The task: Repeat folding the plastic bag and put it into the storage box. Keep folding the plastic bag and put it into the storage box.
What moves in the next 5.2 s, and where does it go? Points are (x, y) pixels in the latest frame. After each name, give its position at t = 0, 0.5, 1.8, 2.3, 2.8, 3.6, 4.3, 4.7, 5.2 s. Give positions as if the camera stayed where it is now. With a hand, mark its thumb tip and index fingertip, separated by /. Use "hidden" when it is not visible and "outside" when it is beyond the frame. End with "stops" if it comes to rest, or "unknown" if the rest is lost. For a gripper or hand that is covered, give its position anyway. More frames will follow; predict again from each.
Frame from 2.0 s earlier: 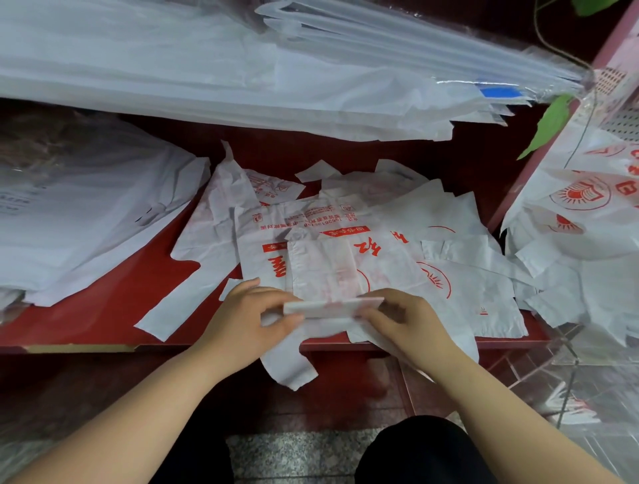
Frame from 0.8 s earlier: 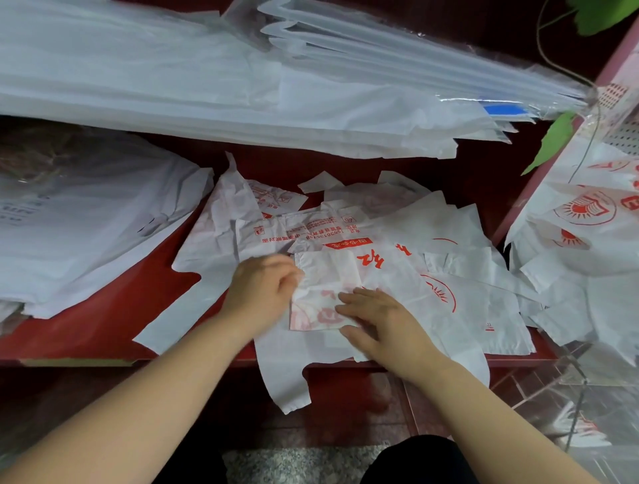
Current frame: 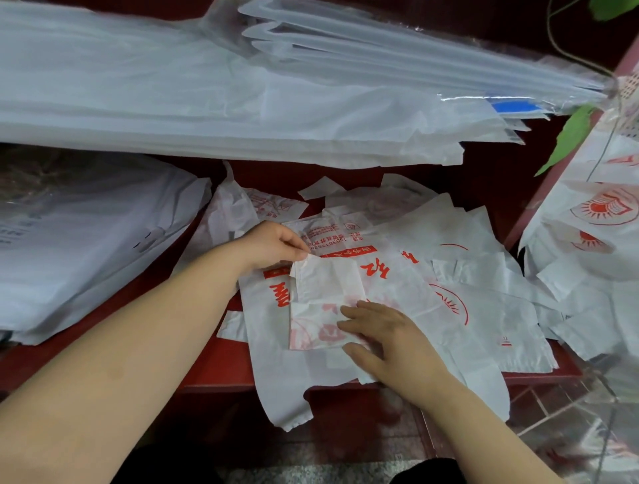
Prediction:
white plastic bag with red print: (326, 302) (328, 309) (313, 288) (333, 260) (593, 420) outside outside outside outside
left hand: (307, 256)/(312, 250) (306, 260)/(312, 245) (332, 296)/(322, 269) (316, 263)/(314, 254) (477, 358)/(496, 364) (629, 408)/(637, 401) outside/(618, 420) (622, 424)/(621, 355) (634, 445)/(636, 401)
right hand: (343, 346)/(334, 333) (359, 347)/(333, 306) (322, 284)/(322, 271) (354, 254)/(349, 256) (539, 373)/(562, 406) outside/(596, 428) (636, 454)/outside (626, 436)/(615, 430) outside

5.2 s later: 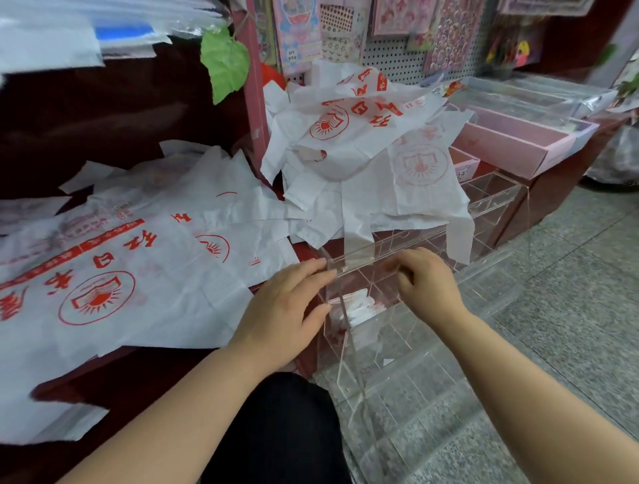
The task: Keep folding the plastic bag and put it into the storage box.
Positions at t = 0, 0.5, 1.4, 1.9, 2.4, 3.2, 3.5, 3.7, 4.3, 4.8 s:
white plastic bag with red print: (98, 291) (98, 291) (48, 292) (49, 302) outside (108, 331) (120, 320) (99, 294) (93, 311) (127, 322)
left hand: (330, 295)/(335, 263) (2, 360)/outside outside outside outside (0, 312)/(9, 272) (39, 304)/(41, 260) (33, 283)/(30, 248) outside/(12, 287) (20, 235)/outside
right hand: (402, 268)/(384, 267) (136, 325)/(140, 318) (93, 293)/(72, 301) (118, 253)/(91, 249) (4, 290)/(9, 352) (139, 227)/(142, 232) (142, 177)/(135, 173) (103, 167)/(80, 156) (161, 200)/(170, 213) (171, 195)/(169, 194)

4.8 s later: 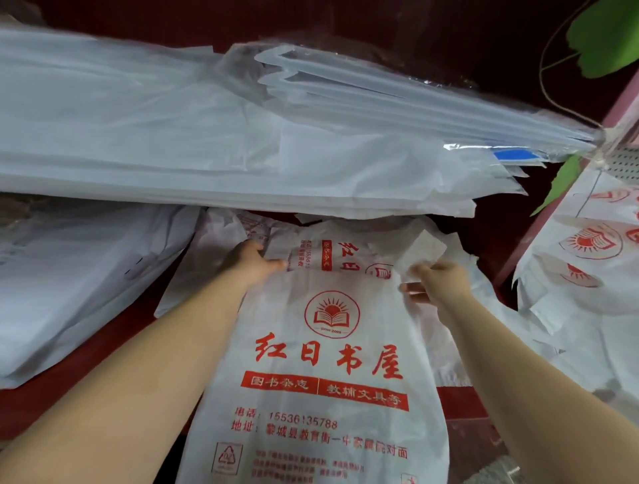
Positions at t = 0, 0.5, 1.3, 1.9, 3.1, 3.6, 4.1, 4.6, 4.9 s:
white plastic bag with red print: (324, 364) (327, 330) (328, 373) (336, 366) (338, 359) (342, 363) (340, 362) (343, 362) (353, 373)
left hand: (289, 263)/(265, 250) (256, 216)/(254, 223) (252, 347)/(255, 339) (280, 327)/(275, 296) (279, 309)/(275, 276) (280, 310)/(277, 278) (310, 304)/(308, 273) (310, 312)/(309, 279) (332, 354)/(316, 291)
right hand: (415, 270)/(412, 268) (414, 242)/(409, 250) (411, 344)/(406, 349) (411, 334)/(397, 325) (348, 300)/(361, 290) (400, 333)/(403, 304) (360, 305)/(359, 272) (366, 308)/(371, 284) (423, 403)/(413, 316)

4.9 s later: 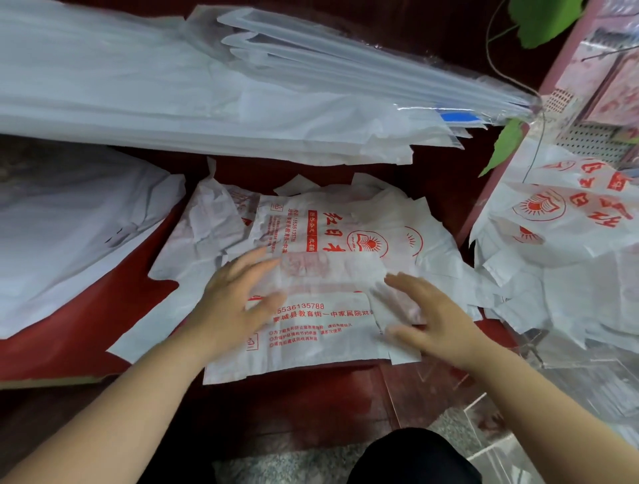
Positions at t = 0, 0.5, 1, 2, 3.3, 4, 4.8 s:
white plastic bag with red print: (319, 314) (308, 324) (313, 309) (301, 301) (297, 297) (291, 297) (306, 300)
left hand: (298, 294)/(287, 247) (231, 390)/(247, 358) (219, 306)/(229, 307) (237, 258)/(210, 241) (177, 291)/(181, 286) (216, 273)/(221, 264) (251, 280)/(241, 274)
right hand: (377, 333)/(375, 269) (400, 355)/(383, 344) (410, 301)/(421, 319) (371, 260)/(388, 276) (352, 288)/(354, 261) (350, 289)/(350, 262) (370, 283)/(374, 264)

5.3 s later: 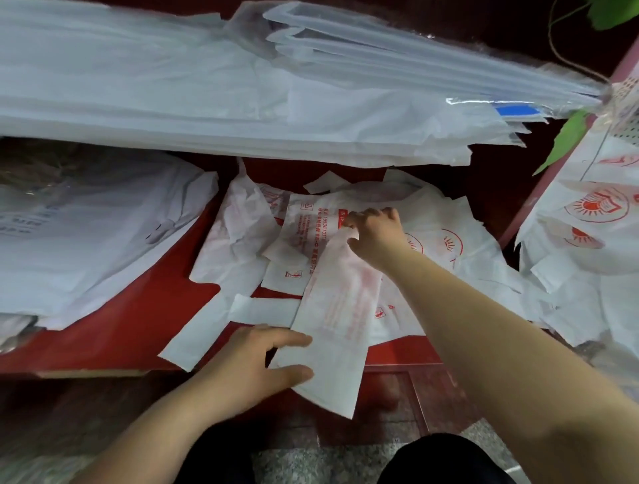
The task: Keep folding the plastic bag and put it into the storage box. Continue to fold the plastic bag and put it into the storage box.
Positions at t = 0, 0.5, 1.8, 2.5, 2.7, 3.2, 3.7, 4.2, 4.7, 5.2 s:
white plastic bag with red print: (337, 317) (342, 301) (324, 284) (321, 281) (320, 279) (321, 313) (314, 310) (316, 306) (320, 321) (310, 309)
left hand: (320, 369)/(321, 332) (324, 375)/(322, 334) (313, 322)/(293, 282) (320, 344)/(321, 316) (295, 337)/(316, 312) (312, 358)/(323, 348) (295, 305)/(278, 274) (339, 368)/(322, 306) (301, 337)/(302, 311) (292, 300)/(272, 264)
right hand: (348, 227)/(338, 209) (385, 395)/(364, 342) (350, 288)/(353, 292) (348, 323)/(350, 325) (340, 309)/(336, 307) (357, 340)/(347, 344) (343, 303)/(347, 305) (330, 333)/(332, 299) (341, 351)/(336, 314) (331, 300)/(343, 264)

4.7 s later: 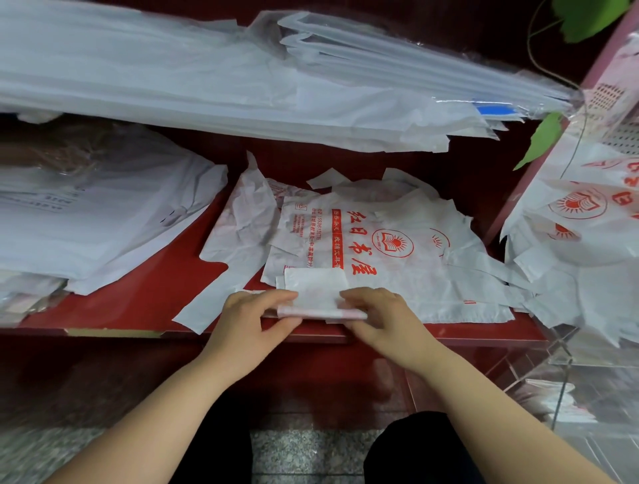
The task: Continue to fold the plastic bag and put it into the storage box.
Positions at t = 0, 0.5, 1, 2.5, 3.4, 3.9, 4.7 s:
white plastic bag with red print: (318, 295) (309, 288) (307, 289) outside (613, 422) outside hidden
left hand: (300, 307)/(302, 285) (293, 277)/(275, 246) (302, 288)/(280, 240) (619, 389)/(602, 328) (617, 396)/(593, 329) (598, 379)/(582, 348) (322, 311)/(311, 290)
right hand: (335, 319)/(332, 291) (328, 280)/(341, 249) (322, 283)/(319, 268) outside (628, 414)/(617, 394) outside (369, 278)/(364, 276)

